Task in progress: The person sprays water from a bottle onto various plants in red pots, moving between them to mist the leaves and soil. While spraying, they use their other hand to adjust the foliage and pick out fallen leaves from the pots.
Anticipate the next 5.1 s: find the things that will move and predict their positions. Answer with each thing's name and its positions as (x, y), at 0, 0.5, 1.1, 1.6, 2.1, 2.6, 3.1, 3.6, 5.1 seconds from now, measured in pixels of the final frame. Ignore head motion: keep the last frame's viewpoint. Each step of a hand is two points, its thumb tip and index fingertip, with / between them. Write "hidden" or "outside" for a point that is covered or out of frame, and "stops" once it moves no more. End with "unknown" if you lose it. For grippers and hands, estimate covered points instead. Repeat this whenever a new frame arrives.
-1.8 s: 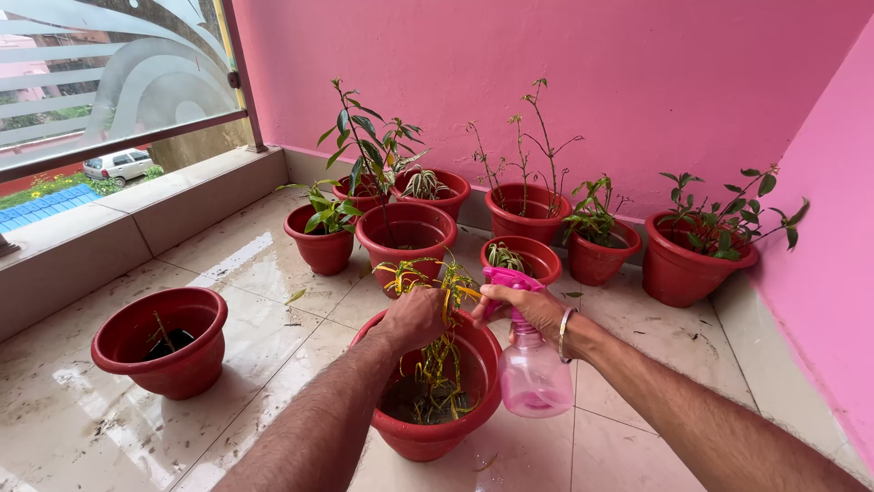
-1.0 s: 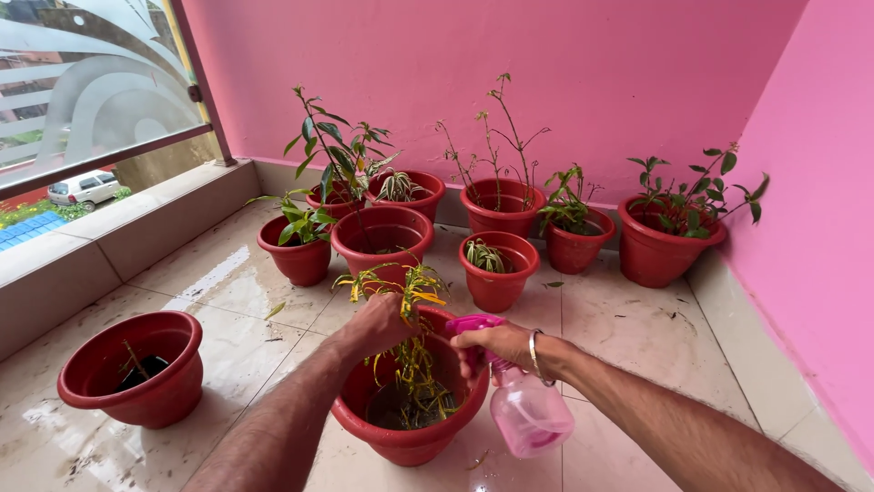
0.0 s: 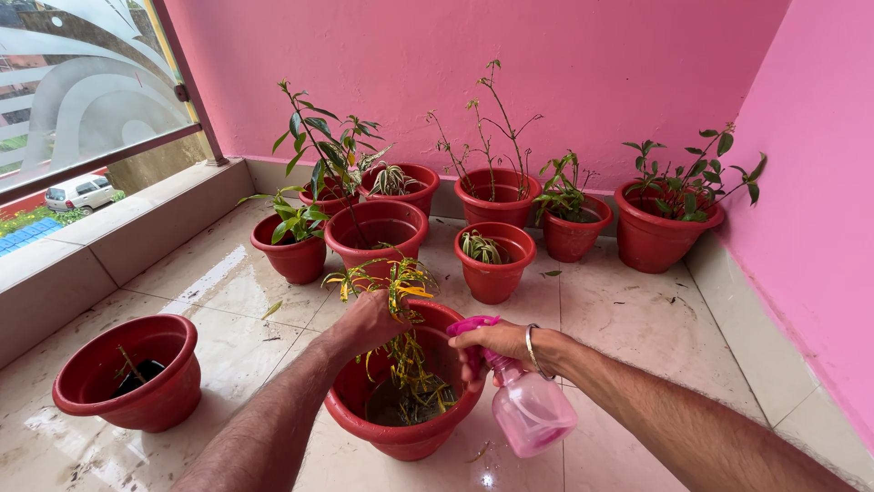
pink spray bottle: (524, 396) (520, 399) (510, 395) (492, 365) (511, 348) (535, 369) (521, 365) (478, 332) (363, 324)
large red pot with yellow-leaved plant: (404, 387) (404, 387) (404, 387) (404, 387) (404, 387) (404, 387) (402, 370) (368, 351) (257, 324)
left hand: (407, 327)/(401, 313) (407, 325)/(400, 312) (409, 326)/(400, 315) (411, 323)/(405, 310) (411, 320)/(403, 311) (372, 282)/(370, 285) (339, 337)/(319, 347) (305, 341)/(306, 342) (198, 335)/(191, 342)
right hand: (452, 343)/(465, 360) (443, 350)/(459, 369) (437, 348)/(443, 373) (433, 299)/(420, 301) (454, 293)/(459, 301) (471, 337)/(490, 336) (470, 329)/(475, 333) (430, 301)/(437, 308) (323, 291)/(329, 296)

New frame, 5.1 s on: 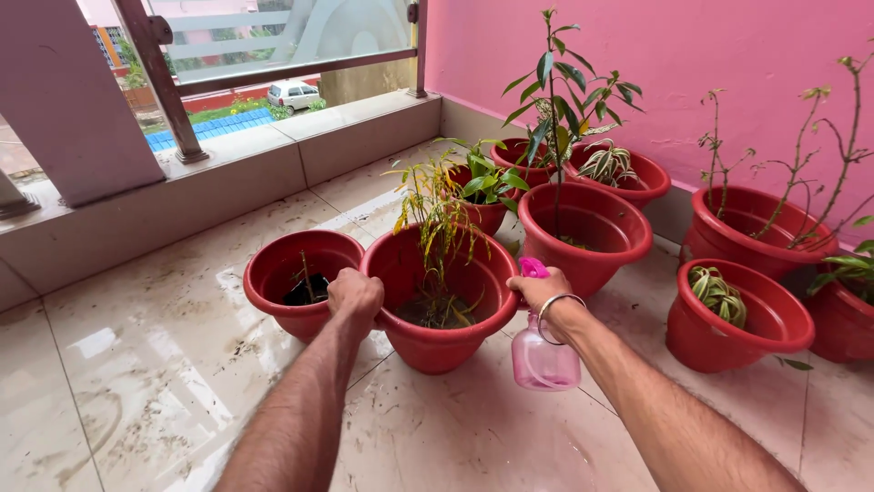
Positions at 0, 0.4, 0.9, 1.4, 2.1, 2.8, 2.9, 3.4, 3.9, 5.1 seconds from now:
pink spray bottle: (544, 339) (572, 402) (539, 441) (427, 418) (368, 375) (314, 318) (316, 314) (291, 301) (275, 290) (373, 296)
large red pot with yellow-leaved plant: (438, 297) (418, 366) (332, 428) (255, 407) (225, 365) (181, 316) (183, 313) (157, 308) (144, 297) (139, 293)
left hand: (372, 278)/(362, 280) (334, 356)/(341, 365) (232, 432)/(249, 439) (166, 425)/(186, 442) (119, 387)/(138, 389) (79, 342)/(92, 343) (79, 340)/(92, 341) (48, 333)/(68, 336) (37, 321)/(59, 328) (222, 258)/(225, 260)
right hand: (510, 281)/(514, 288) (505, 351)/(505, 347) (438, 416)/(427, 401) (337, 384)/(340, 372) (313, 318)/(317, 310) (263, 270)/(271, 275) (266, 267)/(276, 271) (238, 257)/(256, 268) (223, 245)/(239, 252) (345, 242)/(350, 239)

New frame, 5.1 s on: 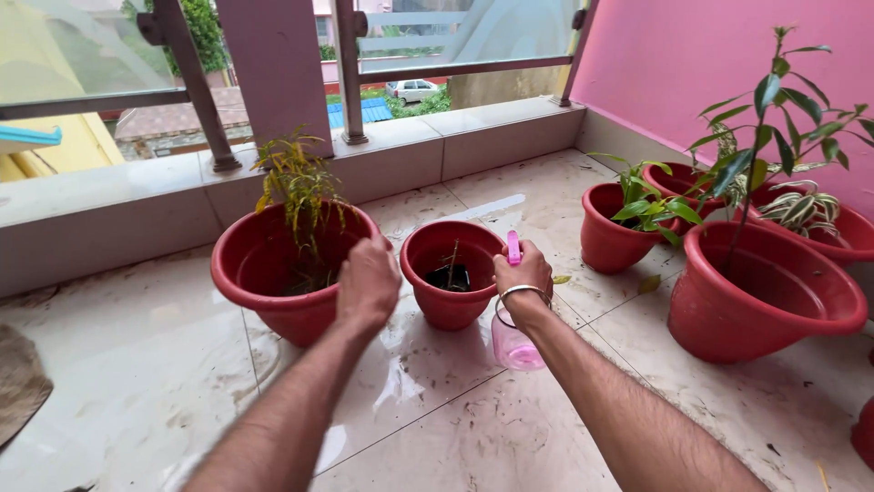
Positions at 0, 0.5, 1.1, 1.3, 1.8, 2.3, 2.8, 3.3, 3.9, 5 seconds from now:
pink spray bottle: (518, 321) (535, 329) (515, 311) (510, 303) (498, 313) (482, 325) (485, 334) (590, 361) outside outside
red pot with bare twig: (451, 273) (467, 261) (446, 249) (440, 243) (442, 248) (438, 274) stops
left hand: (388, 248)/(387, 250) (442, 280)/(433, 263) (415, 266)/(412, 249) (414, 262)/(411, 252) (411, 257)/(405, 238) (351, 276)/(349, 281) (344, 288)/(341, 283) (516, 279)/(507, 285) (771, 355)/(730, 365) outside/(850, 444)
right hand: (502, 258)/(505, 255) (505, 275)/(517, 271) (481, 259)/(492, 254) (476, 251)/(487, 246) (474, 263)/(481, 254) (462, 266)/(477, 260) (464, 272)/(478, 267) (583, 291)/(592, 291) (855, 404)/(846, 408) outside

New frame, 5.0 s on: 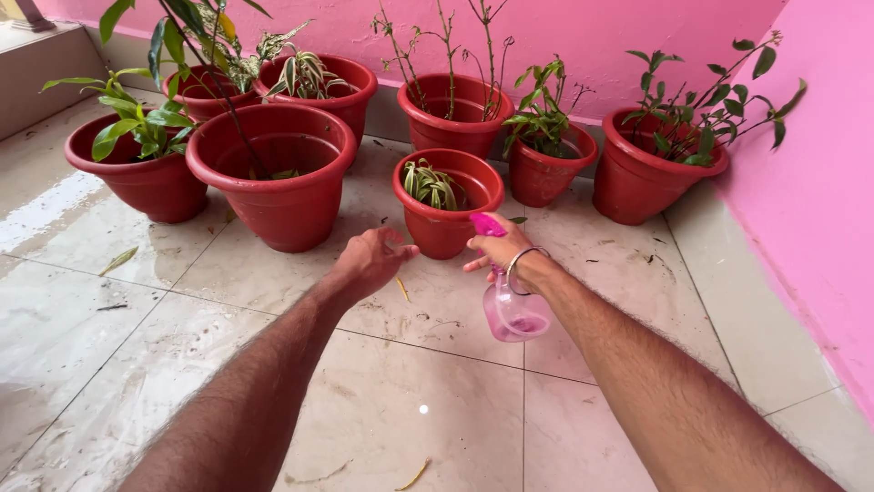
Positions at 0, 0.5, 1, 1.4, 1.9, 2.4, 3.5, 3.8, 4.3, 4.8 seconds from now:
pink spray bottle: (512, 294) (486, 278) (477, 288) (510, 352) (615, 466) (635, 453) (584, 455) (585, 466) (576, 488) (563, 473)
small red pot with striped plant: (447, 201) (452, 203) (444, 213) (451, 268) (473, 363) (473, 389) outside stops
left hand: (416, 251)/(395, 243) (408, 269)/(392, 266) (393, 252)/(377, 254) (393, 256)/(388, 243) (421, 335)/(422, 332) (426, 423)/(458, 397) (459, 378)/(450, 354) (477, 377)/(497, 350) (473, 356)/(488, 339) (404, 357)/(396, 336)
right hand: (471, 244)/(478, 214) (459, 230)/(463, 215) (455, 235)/(458, 220) (468, 302)/(459, 285) (526, 427)/(497, 401) (555, 395)/(547, 400) (489, 416)/(486, 408) (486, 433)/(480, 418) (486, 454)/(476, 425) (489, 430)/(476, 414)

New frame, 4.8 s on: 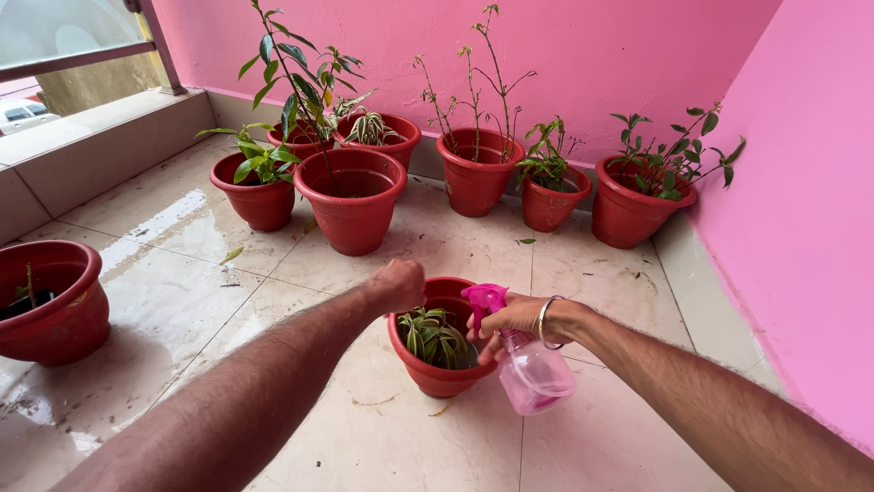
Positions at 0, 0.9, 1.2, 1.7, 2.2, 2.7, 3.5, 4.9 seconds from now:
pink spray bottle: (527, 364) (525, 379) (525, 379) (527, 381) (534, 383) (528, 387) (525, 376) (528, 375)
left hand: (426, 300)/(422, 289) (435, 331)/(428, 324) (427, 320)/(431, 308) (425, 326)/(431, 320) (430, 333)/(432, 323) (445, 326)/(445, 320) (430, 326)/(437, 318) (433, 323)/(438, 322)
right hand: (479, 332)/(472, 329) (472, 347)/(471, 357) (470, 350)/(471, 360) (469, 352)/(464, 353) (477, 355)/(477, 353) (465, 358)/(466, 361) (469, 341)/(471, 356) (472, 339)/(473, 341)

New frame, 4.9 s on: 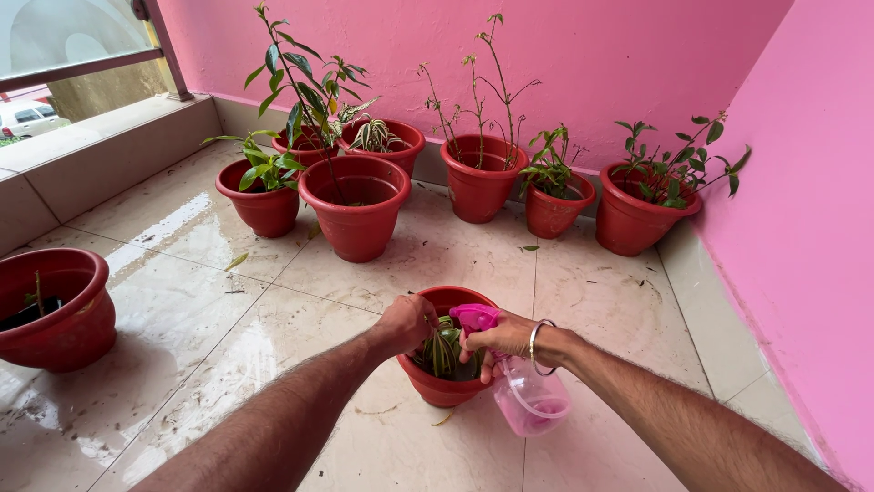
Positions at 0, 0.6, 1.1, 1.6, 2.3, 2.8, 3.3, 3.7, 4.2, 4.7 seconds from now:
pink spray bottle: (523, 383) (527, 382) (525, 384) (523, 384) (549, 383) (551, 384) (550, 390) (541, 385) (533, 377) (539, 377)
left hand: (430, 330)/(435, 329) (430, 330)/(435, 328) (426, 325)/(431, 326) (429, 326)/(434, 328) (438, 308)/(436, 320) (436, 345)/(441, 340) (432, 323)/(434, 320) (436, 314)/(432, 316) (415, 319)/(413, 315) (441, 325)/(430, 326)
right hand: (468, 347)/(469, 349) (467, 346)/(470, 352) (467, 347)/(472, 365) (465, 348)/(468, 360) (488, 342)/(492, 352) (488, 348)/(493, 354) (490, 355)/(492, 360) (483, 344)/(487, 350) (474, 337)/(475, 340) (483, 342)/(480, 345)

